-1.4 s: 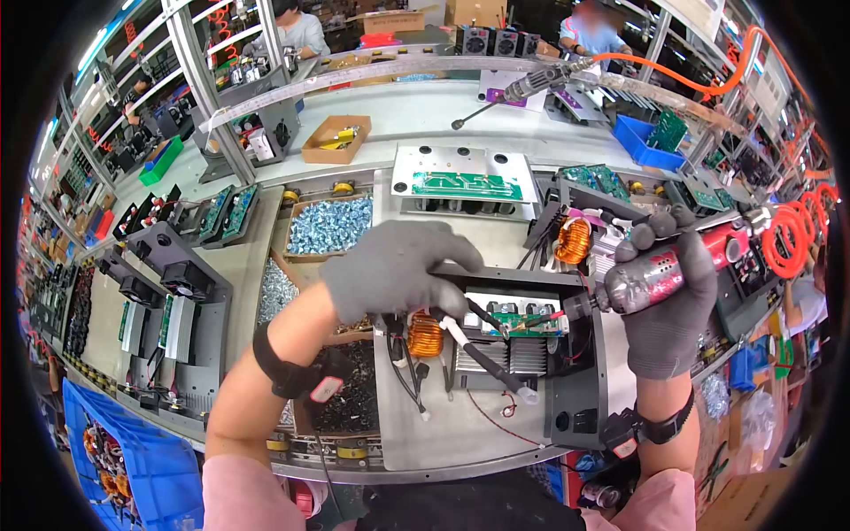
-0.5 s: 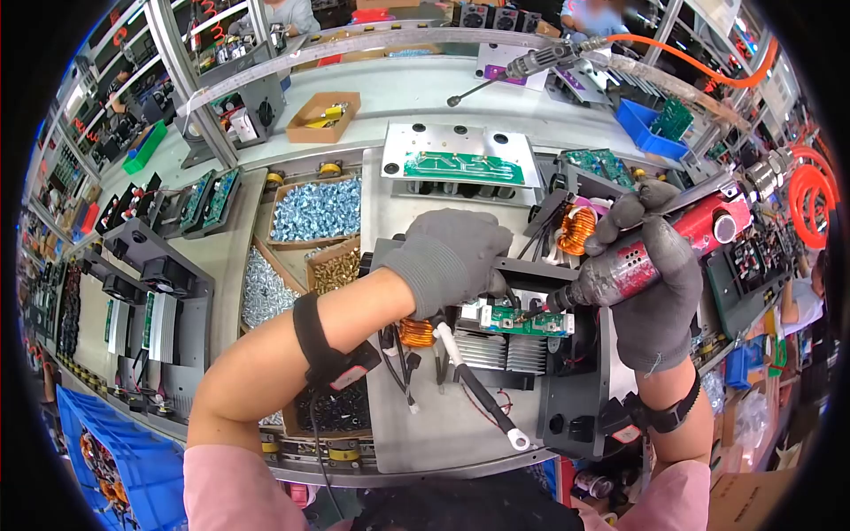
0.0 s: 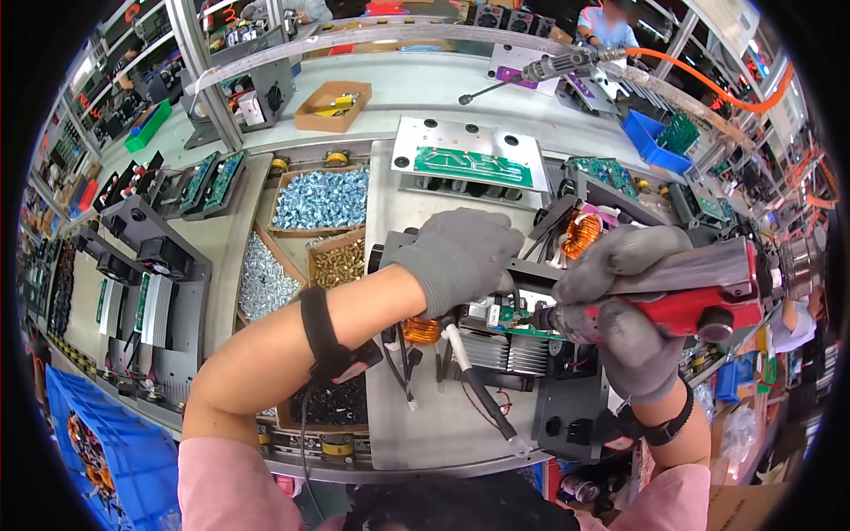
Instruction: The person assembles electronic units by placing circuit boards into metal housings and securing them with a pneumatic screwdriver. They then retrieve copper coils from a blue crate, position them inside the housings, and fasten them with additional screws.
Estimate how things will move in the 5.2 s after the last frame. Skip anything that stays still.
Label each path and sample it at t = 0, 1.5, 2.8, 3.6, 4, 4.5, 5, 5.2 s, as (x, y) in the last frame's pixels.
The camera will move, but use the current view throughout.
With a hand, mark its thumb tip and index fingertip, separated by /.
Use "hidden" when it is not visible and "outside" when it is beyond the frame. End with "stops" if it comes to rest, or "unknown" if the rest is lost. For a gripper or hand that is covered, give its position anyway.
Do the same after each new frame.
red pneumatic screwdriver: (671, 299) (817, 285) hidden (786, 408) (697, 266) (696, 283) (689, 257) (698, 251)
left hand: (498, 274)/(500, 252) (513, 179)/(512, 225) (521, 385)/(519, 362) (531, 281)/(500, 270) (524, 303)/(509, 275) (519, 280)/(518, 261) (522, 281)/(510, 273) (487, 281)/(478, 258)

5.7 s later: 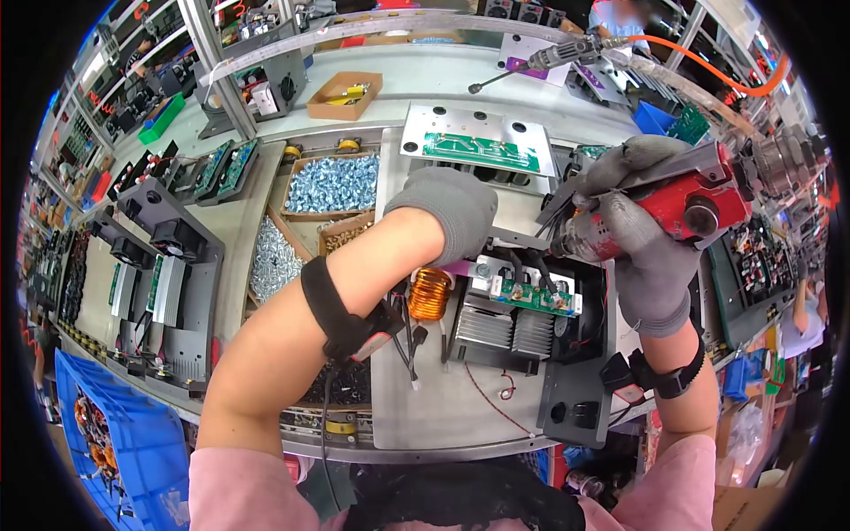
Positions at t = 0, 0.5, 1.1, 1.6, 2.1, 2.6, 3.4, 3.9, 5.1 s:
red pneumatic screwdriver: (664, 206) (652, 215) (626, 205) (607, 201) (658, 185) (822, 318) (794, 274) (776, 269) (755, 241)
left hand: (463, 230)/(461, 223) (466, 240)/(460, 225) (464, 241)/(460, 224) (461, 235)/(462, 221) (465, 224)/(473, 200) (662, 209)/(655, 213) (668, 202)/(642, 220) (675, 267)/(672, 242) (627, 164)/(629, 158)
right hand: (609, 206)/(628, 146) (582, 223)/(612, 158) (576, 214)/(593, 147) (552, 208)/(567, 142) (622, 185)/(617, 111) unknown

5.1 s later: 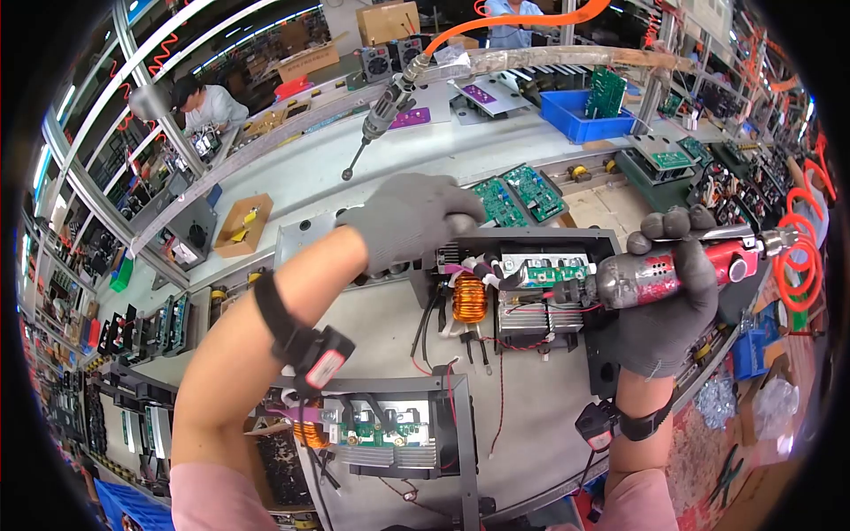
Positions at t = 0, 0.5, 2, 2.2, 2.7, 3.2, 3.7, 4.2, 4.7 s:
red pneumatic screwdriver: (684, 269) (672, 261) (601, 175) (607, 178) (641, 148) (767, 318) hidden hidden hidden
left hand: (461, 229)/(471, 214) (498, 281)/(511, 274) (505, 229)/(508, 208) (332, 218)/(337, 193) (285, 406)/(287, 390) (278, 410)/(281, 396) (268, 409)/(264, 398) (247, 401)/(251, 393) (276, 394)/(293, 377)
right hand: (695, 250)/(698, 209) (663, 246)/(660, 194) (562, 178)/(569, 151) (579, 167)/(576, 139) (640, 101)/(622, 70) (827, 324)/(823, 209) unknown

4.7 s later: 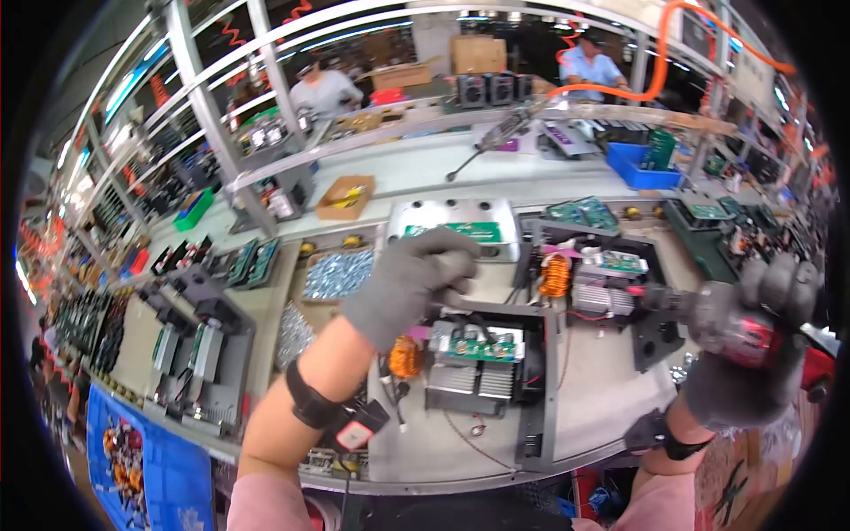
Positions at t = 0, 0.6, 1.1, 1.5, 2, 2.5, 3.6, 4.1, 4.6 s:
red pneumatic screwdriver: (750, 335) (753, 298) (749, 248) (730, 233) (705, 210) (694, 207) (667, 182) (669, 177) (657, 190)
left hand: (462, 259)/(467, 257) (629, 238)/(621, 272) (602, 250)/(602, 227) (603, 252)/(606, 238) (621, 246)/(615, 237) (615, 237)/(608, 232) (583, 238)/(578, 237) (587, 247)/(585, 244) (574, 247)/(573, 240)
right hand: (791, 354)/(784, 288) (760, 284)/(790, 231) (759, 229)/(773, 200) (743, 212)/(746, 190) (677, 206)/(690, 182) (677, 201)/(686, 183) (645, 190)/(648, 173) (649, 177)/(652, 162) (634, 186)/(643, 168)

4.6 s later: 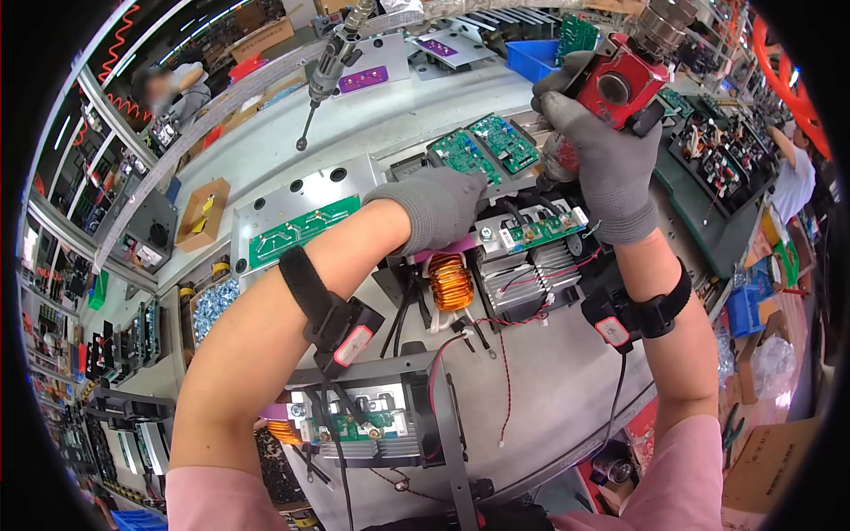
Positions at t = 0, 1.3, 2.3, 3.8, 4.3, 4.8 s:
red pneumatic screwdriver: (604, 106) hidden hidden (697, 428) stops
assembled unit with copper coil: (361, 427) (361, 427) (273, 465) (405, 378) (490, 371) (621, 354)
assembled unit with copper coil: (529, 265) (384, 510) (535, 340) (699, 280) stops
gray conveyor pallet: (525, 385) (525, 385) (525, 385) (525, 385) (398, 373) (519, 315)
left hand: (464, 217)/(462, 202) outside/(292, 529) outside (371, 291)/(373, 267) (268, 404)/(267, 386) (277, 477)/(271, 458)
right hand: (552, 103)/(566, 66) (693, 404)/(712, 387) (718, 274)/(708, 258) (473, 471)/(488, 438) (604, 398)/(587, 380) (606, 395)/(633, 378)

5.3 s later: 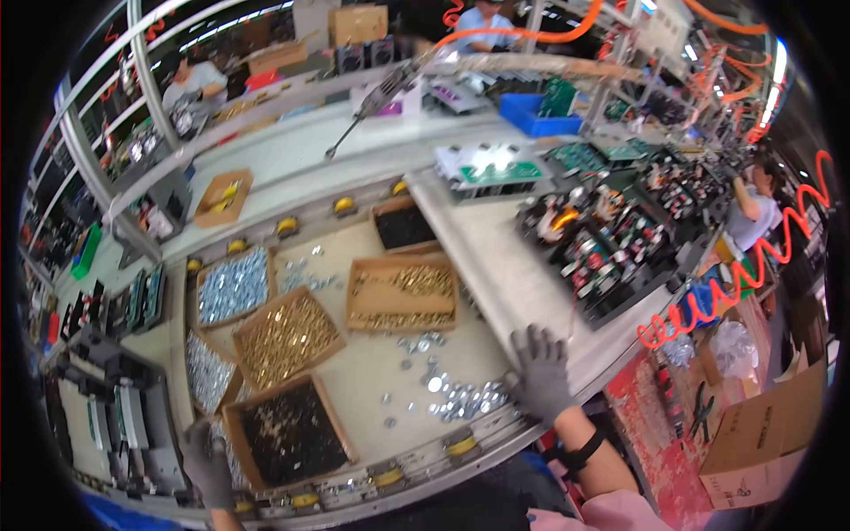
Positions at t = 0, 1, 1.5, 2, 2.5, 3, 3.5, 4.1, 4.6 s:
beige conveyor pallet: hidden (160, 400) (174, 414) (232, 399) (300, 383) stops
metal housing with fan and heatsink: (133, 405) (133, 405) (133, 405) (133, 405) (133, 405) (368, 345) (372, 353) (374, 342) (374, 342)
metal housing with fan and heatsink: (96, 414) (96, 414) (96, 414) (96, 414) (96, 414) (227, 378) (217, 398) stops
black cable with ring terminal: hidden hidden (126, 464) (126, 464) (126, 464) (126, 464) (296, 382) (323, 385) (331, 394)
left hand: (214, 447)/(205, 429) (222, 449)/(202, 442) (225, 439)/(212, 441) (303, 429)/(281, 432) (334, 495)/(309, 465) (220, 458)/(216, 433) (311, 419)/(313, 410) (385, 405)/(383, 390) (394, 410)/(391, 394)
right hand: (510, 375)/(518, 333) (492, 389)/(484, 382) (507, 381)/(494, 379) (510, 371)/(496, 363) (459, 422)/(449, 413) (479, 409)/(466, 398) (472, 437)/(460, 432) (422, 381)/(401, 381) (422, 386)/(401, 388)

